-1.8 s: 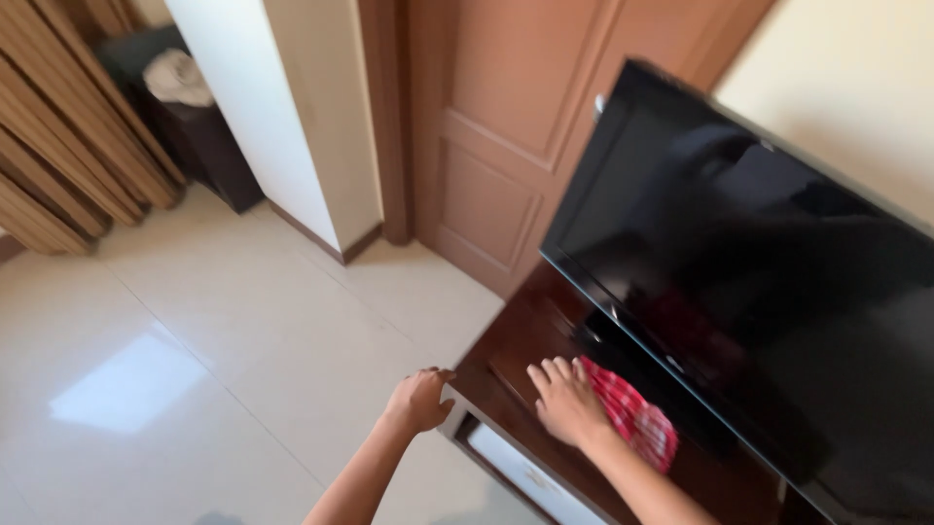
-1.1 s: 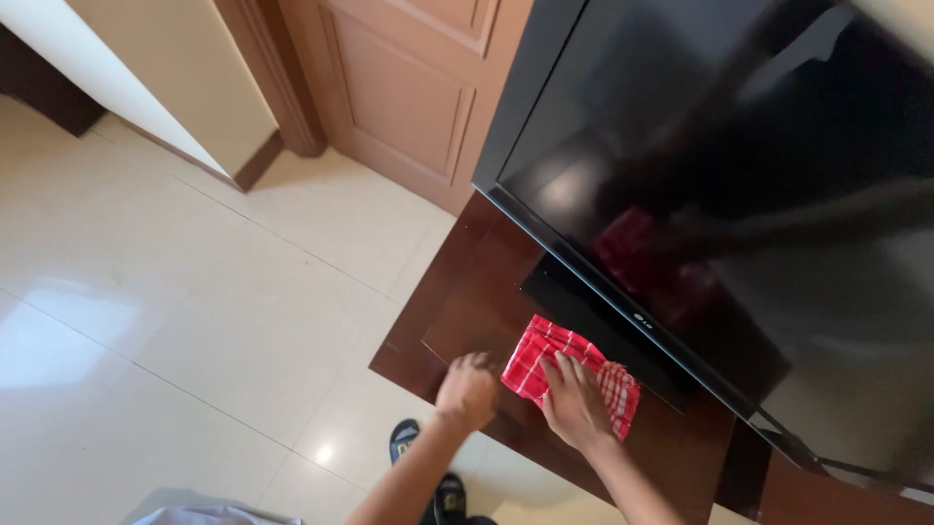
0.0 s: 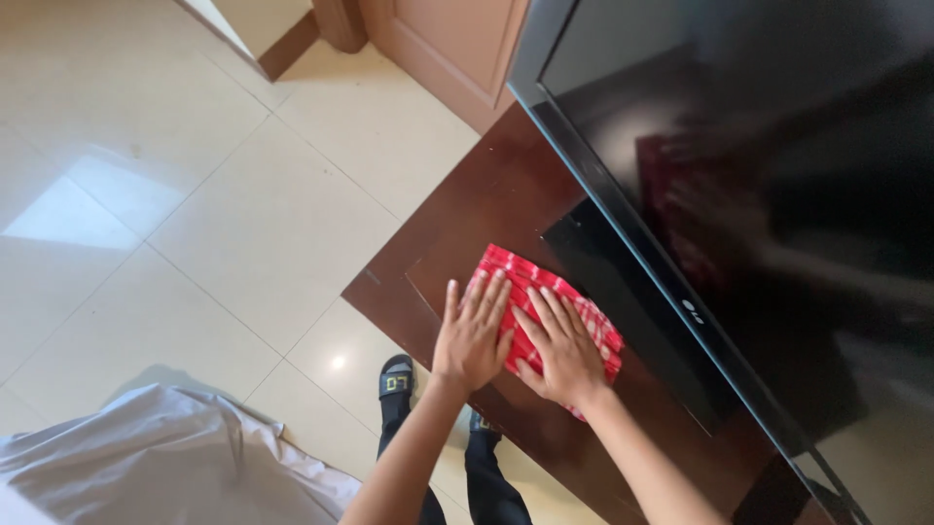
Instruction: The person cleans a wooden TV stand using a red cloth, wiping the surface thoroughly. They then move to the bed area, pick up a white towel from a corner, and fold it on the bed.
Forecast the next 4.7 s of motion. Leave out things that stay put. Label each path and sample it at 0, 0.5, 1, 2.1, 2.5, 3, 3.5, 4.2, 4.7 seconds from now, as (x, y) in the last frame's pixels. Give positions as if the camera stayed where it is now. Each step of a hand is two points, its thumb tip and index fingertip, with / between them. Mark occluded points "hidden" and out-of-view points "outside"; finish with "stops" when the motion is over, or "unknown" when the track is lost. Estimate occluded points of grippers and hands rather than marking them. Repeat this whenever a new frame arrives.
red checkered cloth: (544, 324) (526, 313) (524, 300) (479, 269) (486, 249) (494, 277) (488, 281) (526, 318) (595, 241)
left hand: (514, 329)/(505, 279) (495, 317)/(476, 277) (497, 314)/(477, 270) (458, 275)/(448, 233) (457, 257)/(448, 213) (459, 286)/(453, 244) (452, 279)/(458, 241) (502, 299)/(517, 280) (577, 239)/(581, 227)
right hand: (516, 358)/(518, 304) (501, 342)/(499, 295) (499, 328)/(498, 286) (459, 315)/(456, 257) (451, 291)/(461, 227) (466, 303)/(475, 261) (455, 287)/(468, 251) (501, 311)/(532, 286) (580, 227)/(618, 218)

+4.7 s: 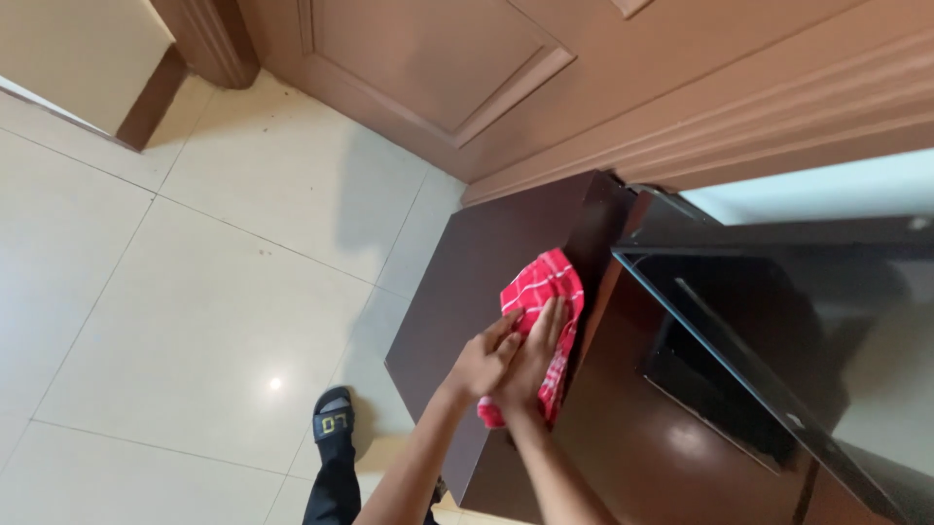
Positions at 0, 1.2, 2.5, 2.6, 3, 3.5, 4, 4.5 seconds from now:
red checkered cloth: (537, 330) (529, 331) (428, 352) (426, 341) (439, 320) (422, 301) (411, 292) (398, 290)
left hand: (515, 334)/(517, 310) (555, 282)/(531, 239) (425, 315)/(406, 275) (431, 307)/(393, 273) (443, 307)/(395, 266) (427, 293)/(390, 249) (418, 282)/(371, 246) (401, 279)/(350, 246)
right hand: (516, 316)/(560, 297) (471, 368)/(483, 349) (444, 366)/(434, 341) (445, 372)/(431, 347) (454, 376)/(443, 331) (447, 349)/(430, 303) (453, 327)/(423, 296) (439, 327)/(407, 298)

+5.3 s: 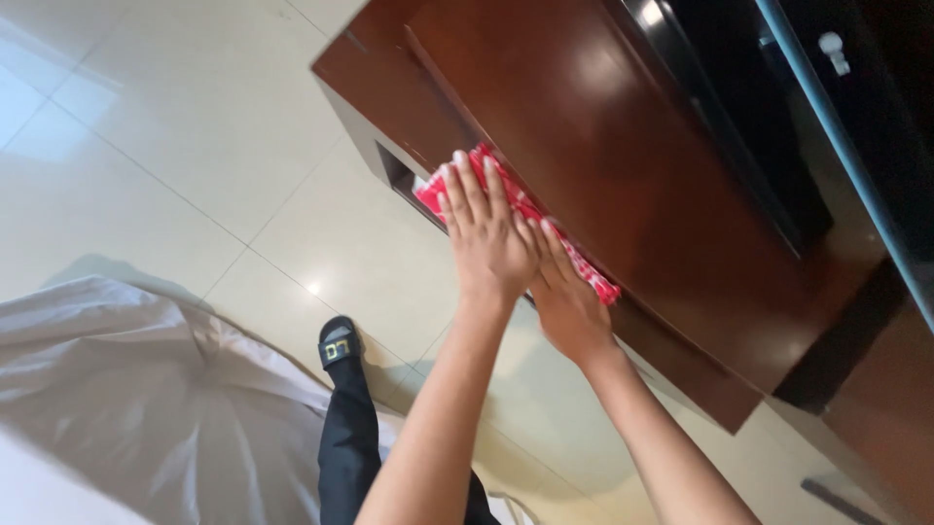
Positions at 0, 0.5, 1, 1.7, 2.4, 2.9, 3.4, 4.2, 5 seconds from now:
red checkered cloth: (515, 222) (558, 301) (566, 305) (546, 317) (526, 234) (643, 244) (581, 223) (586, 221) (502, 222)
left hand: (519, 217)/(483, 164) (564, 293)/(528, 253) (559, 295)/(516, 263) (549, 314)/(492, 279) (504, 230)/(468, 193) (631, 251)/(598, 178) (577, 246)/(568, 194) (582, 250)/(587, 200) (492, 251)/(472, 200)
right hand: (548, 288)/(521, 237) (565, 352)/(561, 315) (568, 344)/(562, 315) (549, 362)/(540, 338) (535, 274)/(510, 243) (639, 316)/(635, 263) (581, 271)/(599, 229) (581, 267)/(607, 224) (495, 269)/(512, 227)

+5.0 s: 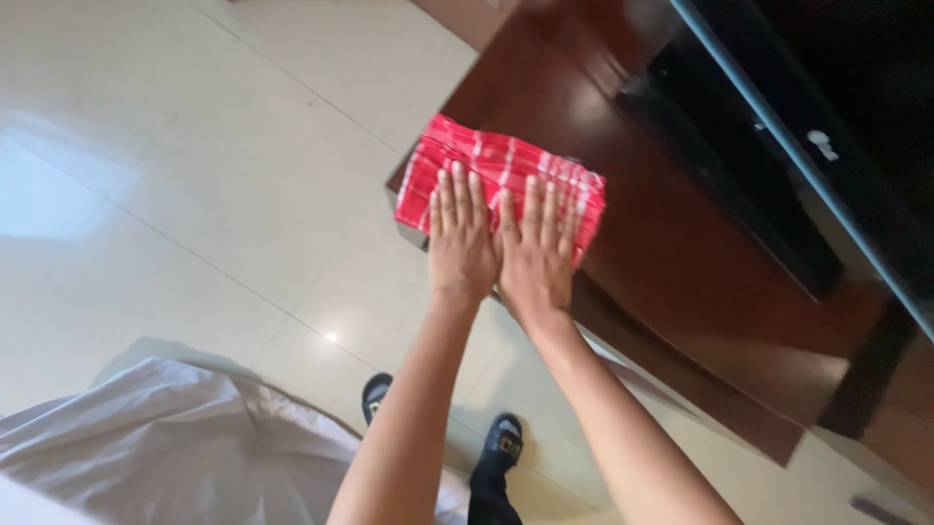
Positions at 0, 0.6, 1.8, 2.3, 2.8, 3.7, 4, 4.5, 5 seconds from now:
red checkered cloth: (501, 190) (442, 211) (646, 392) (794, 406) hidden hidden hidden hidden (595, 364)
left hand: (497, 222)/(465, 175) (456, 233)/(430, 184) (565, 381)/(564, 360) (598, 451)/(591, 372) unknown
right hand: (504, 238)/(511, 192) (456, 259)/(466, 224) (709, 421)/(676, 401) (914, 387)/(817, 364) unknown

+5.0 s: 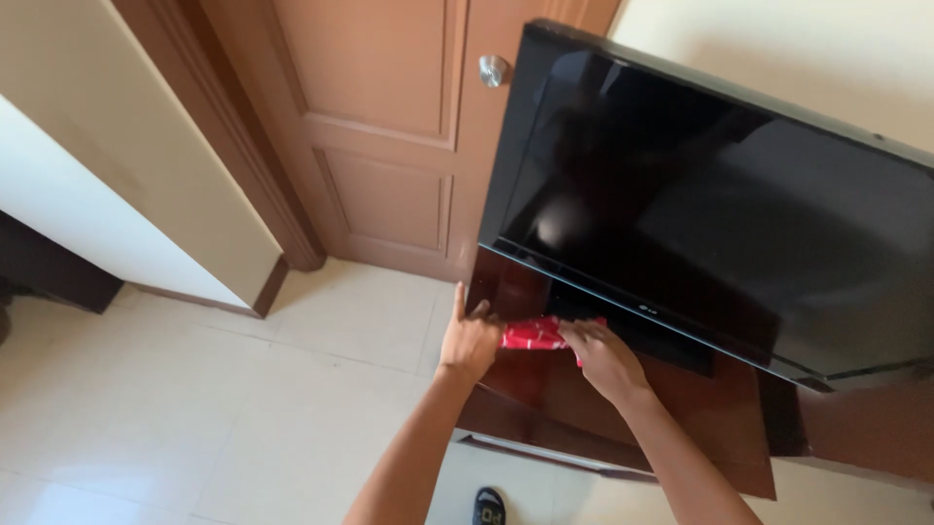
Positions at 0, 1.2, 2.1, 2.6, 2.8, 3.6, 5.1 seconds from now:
red checkered cloth: (537, 335) (524, 376) hidden hidden hidden hidden hidden
left hand: (486, 340)/(494, 337) (348, 400)/(340, 373) (151, 470)/(114, 455) outside outside outside (86, 214)/(88, 200)
right hand: (586, 346)/(559, 326) (452, 352)/(433, 342) (246, 333)/(207, 332) (42, 305)/outside outside outside (166, 171)/(160, 159)

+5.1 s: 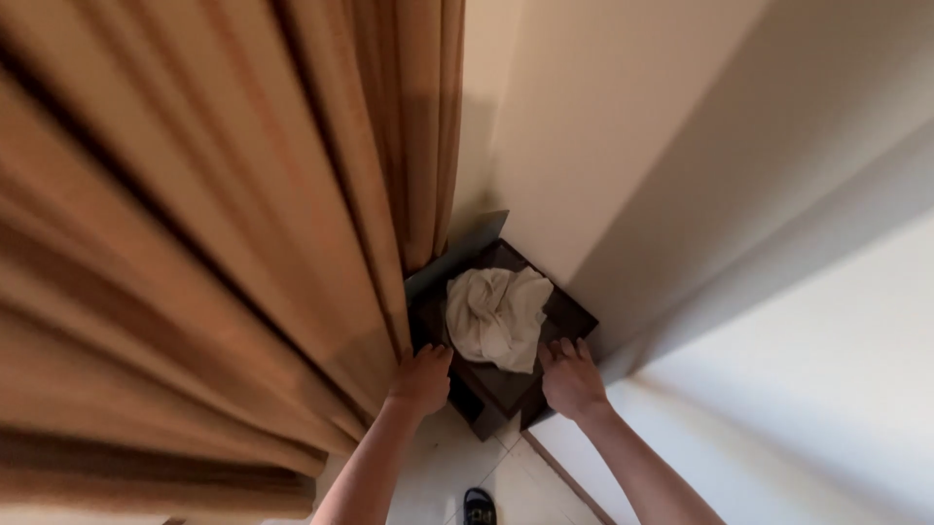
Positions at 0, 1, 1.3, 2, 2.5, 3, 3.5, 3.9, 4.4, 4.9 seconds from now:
white towel: (498, 315) (498, 315) outside outside (566, 509) (525, 339) (409, 269) (345, 281) (297, 327) (170, 424)
left hand: (445, 378)/(447, 348) outside outside outside (594, 482)/(591, 487) (546, 292)/(549, 282) (367, 197)/(366, 180) (293, 254)/(274, 243) (196, 369)/(161, 368) outside
right hand: (552, 376)/(544, 345) outside outside outside (670, 507)/(657, 475) (606, 292)/(594, 272) (400, 171)/(402, 162) (338, 210)/(331, 211) (222, 318)/(228, 307) outside

